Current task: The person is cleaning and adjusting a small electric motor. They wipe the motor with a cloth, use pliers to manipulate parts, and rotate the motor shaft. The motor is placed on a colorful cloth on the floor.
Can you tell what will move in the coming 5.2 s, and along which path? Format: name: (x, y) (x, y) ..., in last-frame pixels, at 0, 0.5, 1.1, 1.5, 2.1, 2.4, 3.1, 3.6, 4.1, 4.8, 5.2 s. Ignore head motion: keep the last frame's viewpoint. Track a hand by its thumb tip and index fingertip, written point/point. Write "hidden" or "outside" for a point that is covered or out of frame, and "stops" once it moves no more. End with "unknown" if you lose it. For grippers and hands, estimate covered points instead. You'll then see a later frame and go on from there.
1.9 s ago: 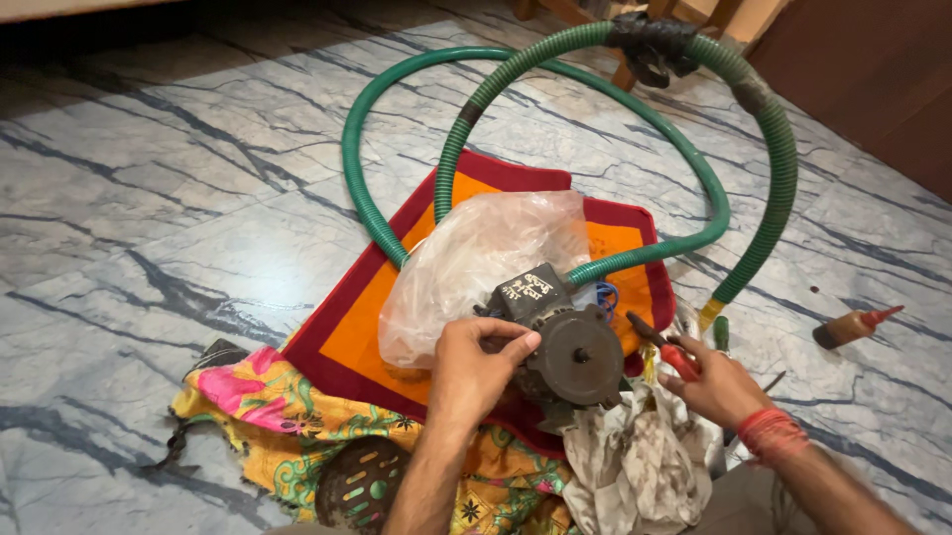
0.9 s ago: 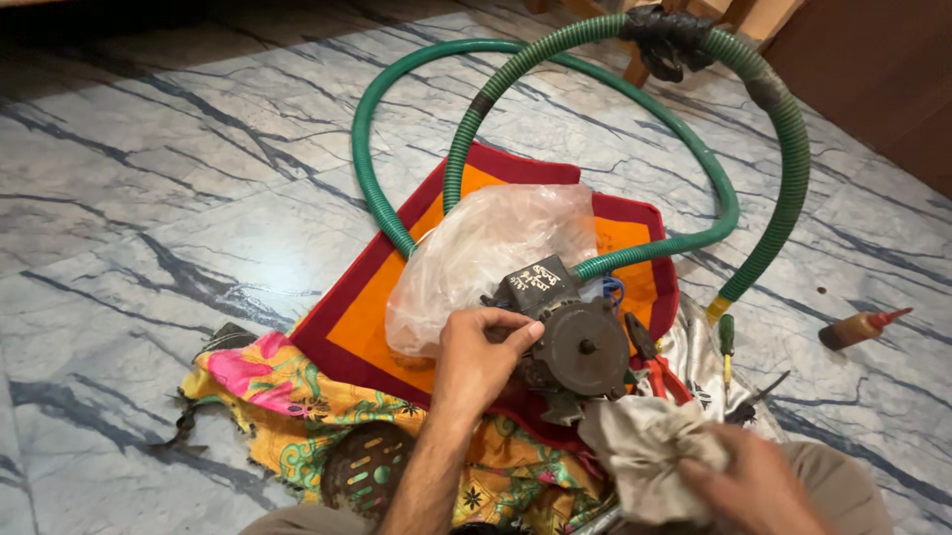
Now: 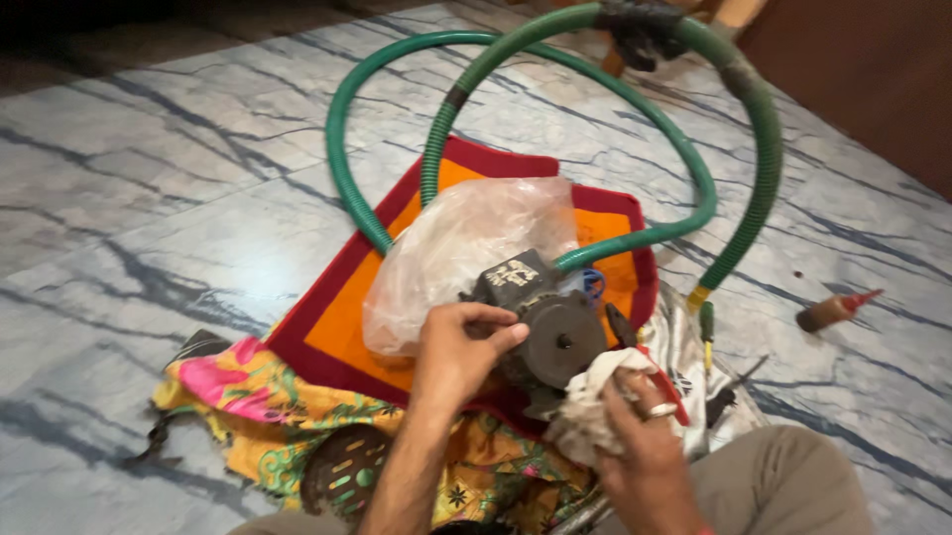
dark electric motor: (541, 330) (542, 327) (544, 328) (544, 329) (537, 324) (537, 327) (542, 328) (540, 325) (542, 325) (527, 296) (523, 271)
stained white rag: (602, 406) (644, 448) (616, 437) stops
left hand: (521, 332)/(511, 320) (525, 329)/(513, 318) (509, 296)/(498, 297) (512, 299)/(500, 300) (514, 308)/(504, 308) (517, 311)/(506, 312) (519, 304)/(506, 302) (521, 303)/(508, 303) (537, 330)/(515, 302) (502, 308)/(506, 295) (505, 363)/(493, 341)
right hand: (599, 431)/(604, 394) (631, 428)/(652, 403) (585, 351)/(584, 324) (573, 350)/(592, 334) (576, 348)/(583, 331) (561, 338)/(592, 347) (568, 340)/(597, 342) (567, 329)/(597, 343) (580, 352)/(596, 334) (592, 319)/(569, 293) (572, 289)/(560, 267)

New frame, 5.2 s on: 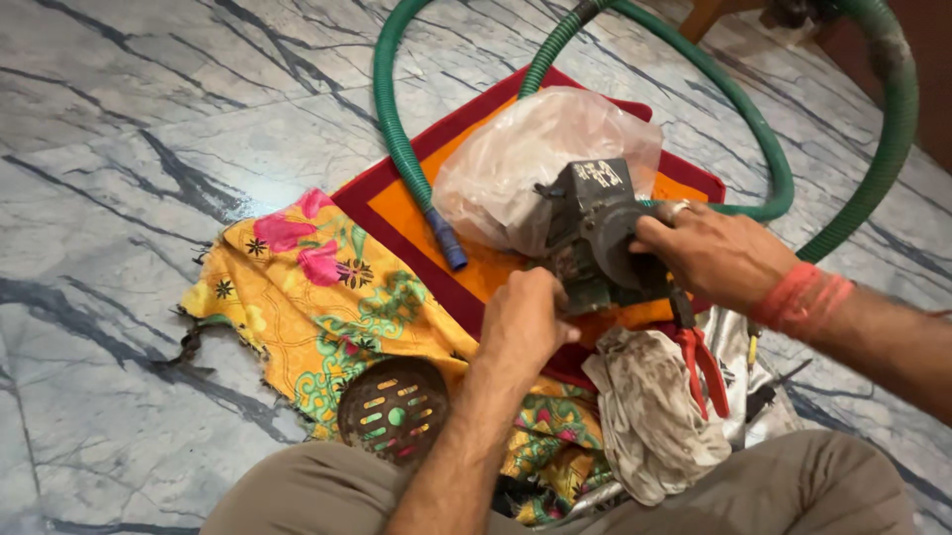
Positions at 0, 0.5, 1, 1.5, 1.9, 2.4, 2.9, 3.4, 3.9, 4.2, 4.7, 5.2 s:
dark electric motor: (605, 235) (602, 241) (602, 240) (599, 239) (595, 241) (601, 238) (603, 239) (607, 242) (606, 239) (592, 237) (540, 251) (515, 261)
left hand: (568, 327)/(558, 303) (576, 317)/(579, 299) (587, 320)/(578, 303) (557, 341)/(557, 289) (548, 350)/(569, 292) (550, 344)/(551, 297) (553, 311)/(565, 296) (569, 294)/(565, 298) (568, 287)/(561, 293) (558, 286)/(553, 289) (504, 314)/(504, 315) (486, 323)/(494, 297)
right hand: (655, 262)/(646, 238) (660, 240)/(660, 216) (650, 312)/(645, 294) (646, 327)/(656, 296) (646, 330)/(656, 297) (652, 328)/(658, 301) (653, 325)/(659, 297) (654, 326)/(657, 300) (652, 331)/(661, 299) (635, 342)/(654, 296) (598, 329)/(595, 295) (604, 326)/(588, 300)

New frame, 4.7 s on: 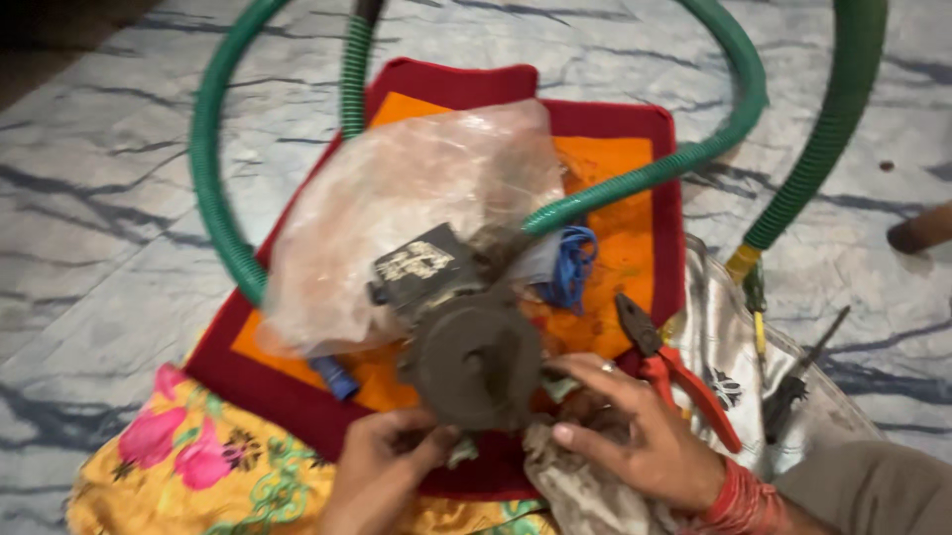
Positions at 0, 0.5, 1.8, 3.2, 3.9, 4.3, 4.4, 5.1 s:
dark electric motor: (461, 334) (429, 372) (437, 368) (447, 331) (484, 303) (496, 293) (503, 291) (498, 338)
left hand: (448, 438)/(454, 429) (424, 471)/(426, 423) (434, 470)/(416, 406) (443, 441)/(452, 424) (473, 413)/(477, 404) (478, 407)/(477, 400) (480, 408)/(478, 398) (397, 386)/(357, 355)
right hand: (562, 438)/(550, 371) (571, 422)/(546, 376) (594, 434)/(569, 398) (583, 371)/(573, 336) (600, 365)/(589, 334) (599, 351)/(588, 331) (603, 347)/(597, 334) (498, 450)/(632, 348)

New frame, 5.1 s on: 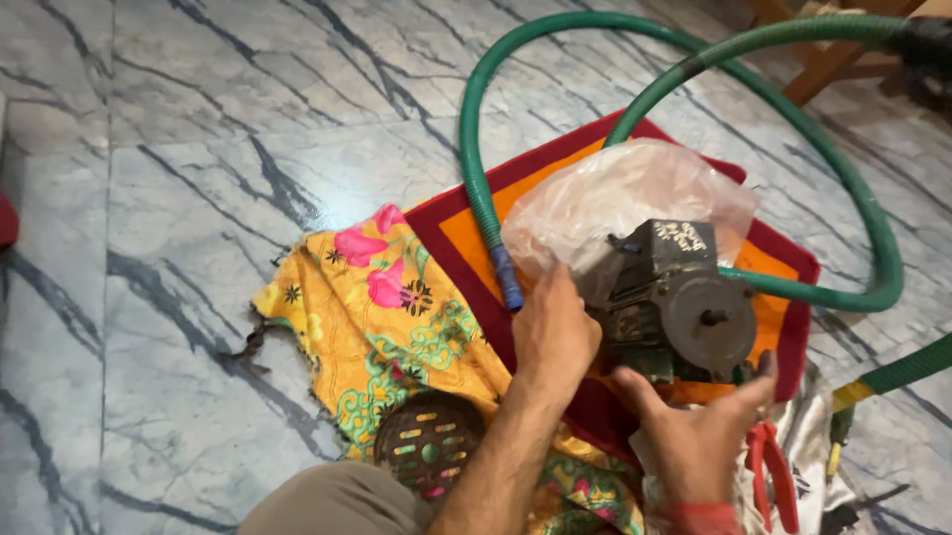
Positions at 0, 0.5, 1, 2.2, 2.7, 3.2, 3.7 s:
dark electric motor: (683, 302) (696, 311) (703, 312) (762, 320) (752, 327) (742, 324) (741, 321)
left hand: (582, 299)/(564, 266) (649, 196)/(638, 187) (702, 198)/(695, 210) (752, 225)/(722, 201) (669, 336)/(668, 331) (686, 389)/(695, 379) (681, 410)/(703, 382)
right hand: (629, 377)/(766, 355) (627, 359)/(784, 391) (641, 368)/(731, 354) (706, 407)/(761, 389) (691, 407)/(753, 392) (691, 414)/(736, 394) (691, 417)/(730, 393)

